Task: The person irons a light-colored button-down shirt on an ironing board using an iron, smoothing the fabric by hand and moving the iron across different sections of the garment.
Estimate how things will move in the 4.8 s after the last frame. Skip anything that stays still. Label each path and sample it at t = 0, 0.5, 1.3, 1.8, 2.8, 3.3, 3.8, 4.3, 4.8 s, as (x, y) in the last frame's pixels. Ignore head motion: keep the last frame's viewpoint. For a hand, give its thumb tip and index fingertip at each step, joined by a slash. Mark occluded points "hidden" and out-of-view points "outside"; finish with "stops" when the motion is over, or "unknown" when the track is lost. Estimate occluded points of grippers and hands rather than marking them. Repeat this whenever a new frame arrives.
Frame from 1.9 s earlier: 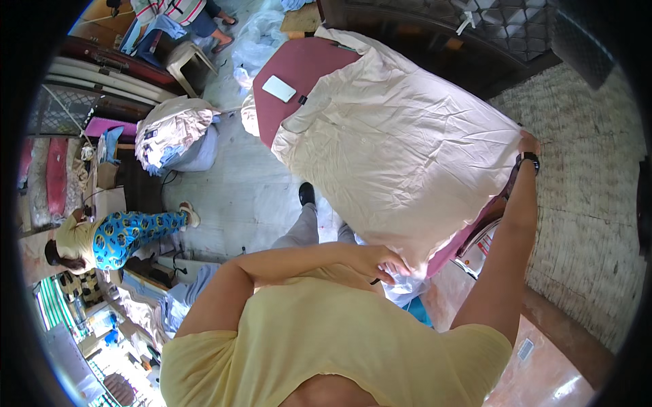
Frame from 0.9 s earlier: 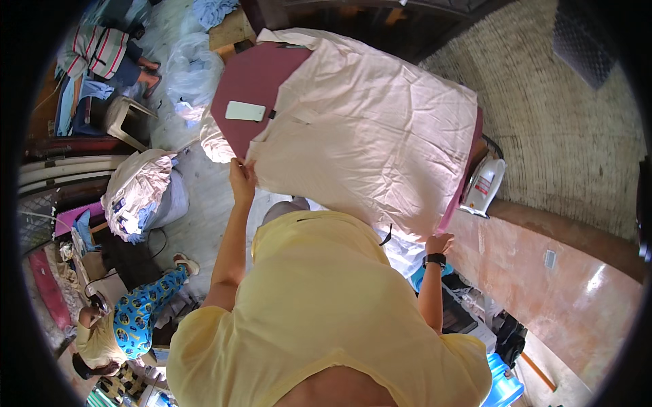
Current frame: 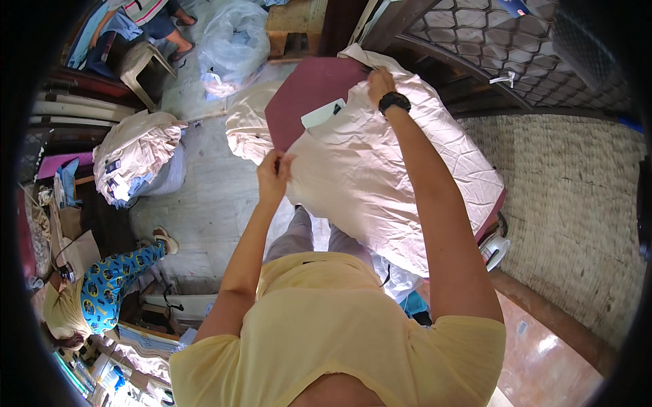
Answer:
pale pink button shirt: (392, 173) (390, 171) (399, 171) (405, 175) (428, 196) (411, 177) (408, 178) (399, 174) (399, 175)
small black thread snips: hidden hidden hidden hidden hidden hidden (413, 170) (389, 165) (392, 167)
left hand: (292, 156)/(288, 159) (319, 115)/(315, 108) (365, 91)/(361, 77) (367, 55)/(352, 49) (479, 189)/(484, 191) (415, 193)/(426, 189) (368, 161)/(371, 154) (367, 154)/(370, 152) (372, 164)/(375, 160)
right hand: (371, 81)/(371, 80) (358, 79)/(363, 73) (492, 175)/(502, 180) (493, 167)/(496, 172) (412, 267)/(414, 275) (449, 243)/(456, 243) (404, 168)/(409, 159) (383, 165)/(386, 163) (386, 164)/(389, 163)

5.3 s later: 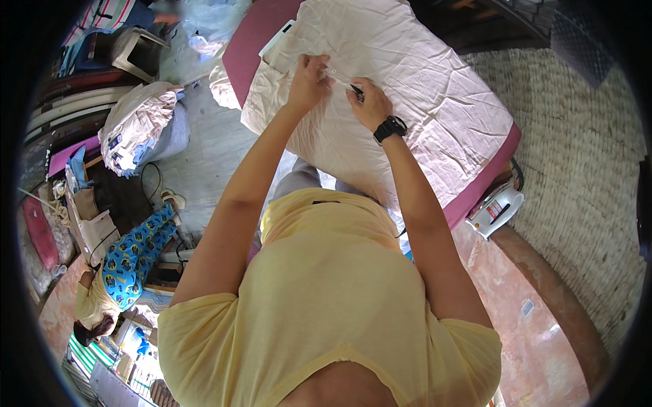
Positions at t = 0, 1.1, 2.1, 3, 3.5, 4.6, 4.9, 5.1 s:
small black thread snips: (356, 91) (342, 76) (348, 76) (340, 76) (387, 79) (377, 101) (373, 101) (372, 98)
left hand: (328, 76)/(329, 64) (328, 69)/(332, 65) (326, 74)/(331, 66) (330, 69)/(329, 66) (281, 114)/(279, 112) (359, 89)/(363, 85) stops
right hand: (349, 92)/(356, 83) (340, 79)/(346, 74) (342, 76)/(348, 72) (339, 74)/(341, 72) (376, 71)/(388, 68) (367, 101)/(380, 92) (367, 100)/(376, 97) (367, 97)/(373, 97)

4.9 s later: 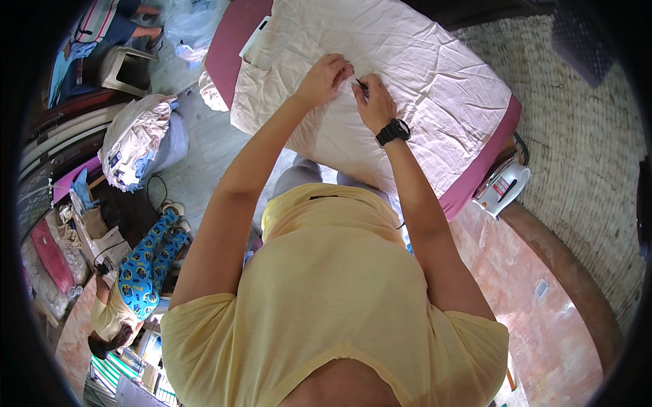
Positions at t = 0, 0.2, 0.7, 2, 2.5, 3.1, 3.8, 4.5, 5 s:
pale pink button shirt: (367, 97) (367, 98) (367, 100) (370, 89) (375, 78) (370, 73) (347, 67) (376, 92) (374, 94)
small black thread snips: (362, 86) (360, 84) (366, 89) hidden (405, 32) (360, 70) (288, 2) hidden hidden
left hand: (347, 74)/(349, 70) (347, 73)/(347, 69) (334, 68)/(335, 64) (238, 78)/(224, 82) outside outside (305, 10)/(300, 7) (235, 66)/(224, 65) (210, 91)/(202, 92)
right hand: (355, 86)/(364, 82) (354, 83)/(360, 82) (359, 84)/(365, 81) (446, 186)/(454, 191) (399, 29)/(403, 26) (355, 73)/(355, 72) outside (417, 218)/(425, 220) (397, 205)/(402, 202)

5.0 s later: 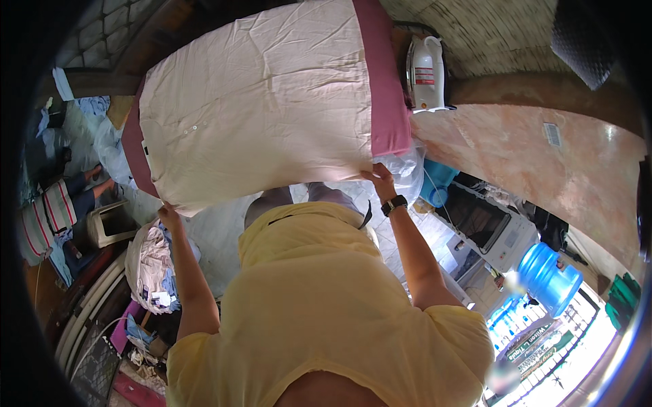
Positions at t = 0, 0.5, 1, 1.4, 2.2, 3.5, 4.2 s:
pale pink button shirt: (265, 107) (267, 106) (277, 117) (272, 117) (280, 109) (267, 111) (275, 106)
left hand: (166, 199)/(163, 203) (351, 75)/(370, 72) (352, 81)/(360, 77) (342, 82)/(353, 83) (344, 73)/(349, 57) (148, 132)/(146, 136) (151, 112)/(136, 118)
right hand: (361, 174)/(364, 167) (361, 168)/(369, 164) (363, 170)/(366, 163) (361, 176)/(359, 163) (381, 162)/(385, 158) (358, 9)/(366, 14) (385, 52)/(401, 38)

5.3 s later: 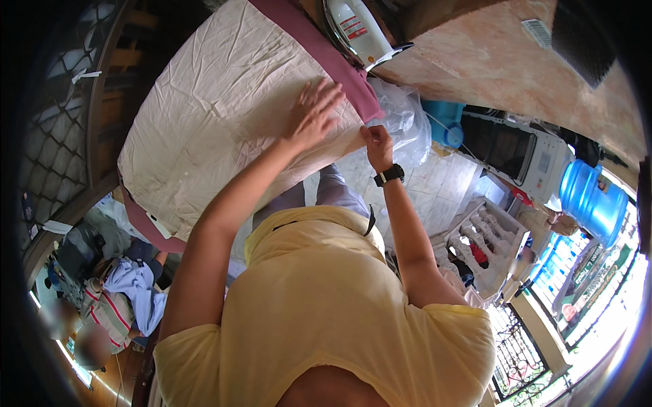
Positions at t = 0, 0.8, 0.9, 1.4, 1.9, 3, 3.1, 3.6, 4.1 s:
pale pink button shirt: (234, 117) (228, 124) (228, 124) (235, 118) (232, 113) (230, 126) (226, 125) (215, 136) (227, 132)
white clothes iron: (359, 31) (359, 54) (347, 91) (336, 106) (340, 98) (286, 46) (289, 49) (345, 8) (358, 17)
left hand: (336, 121)/(346, 94) (255, 46)/(262, 29) (269, 33)/(281, 18) (279, 39)/(279, 29) (281, 35)/(276, 22) (261, 8)/(258, 3) (239, 7)/(236, 1) (196, 160)/(186, 156) (192, 221)/(180, 226)
right hand: (363, 130)/(368, 130) (339, 35)/(359, 30) (333, 86)/(355, 78) (324, 105)/(348, 108) (332, 96)/(348, 92) (270, 42)/(304, 38) (270, 47)/(300, 40) outside outside

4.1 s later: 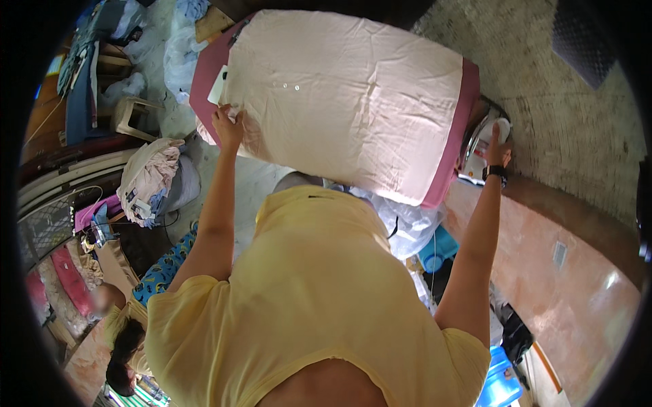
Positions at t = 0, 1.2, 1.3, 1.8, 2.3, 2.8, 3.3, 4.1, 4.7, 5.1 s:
white clothes iron: (485, 148) (485, 152) (485, 152) (485, 152) (485, 152) (485, 152) (485, 152) (485, 152) (486, 148) (458, 130)
white phone: (218, 85) (233, 78) (226, 81) (205, 77) stops
left hand: (239, 114)/(228, 106) (239, 89)/(218, 81) (234, 93)/(220, 89) (247, 106)/(238, 98) (245, 102)/(240, 96) (400, 128)/(414, 119) (397, 129)/(403, 123) (420, 127)/(438, 119) (419, 144)/(437, 129) (414, 157)/(427, 130)
right hand: (491, 125)/(500, 141) (427, 147)/(439, 139) (422, 145)/(435, 138) (424, 150)/(435, 142) (438, 140)/(440, 127) (439, 136)/(439, 130) (436, 132)/(436, 125) (427, 128)/(445, 111) (495, 130)/(494, 138) (452, 129)/(464, 124)

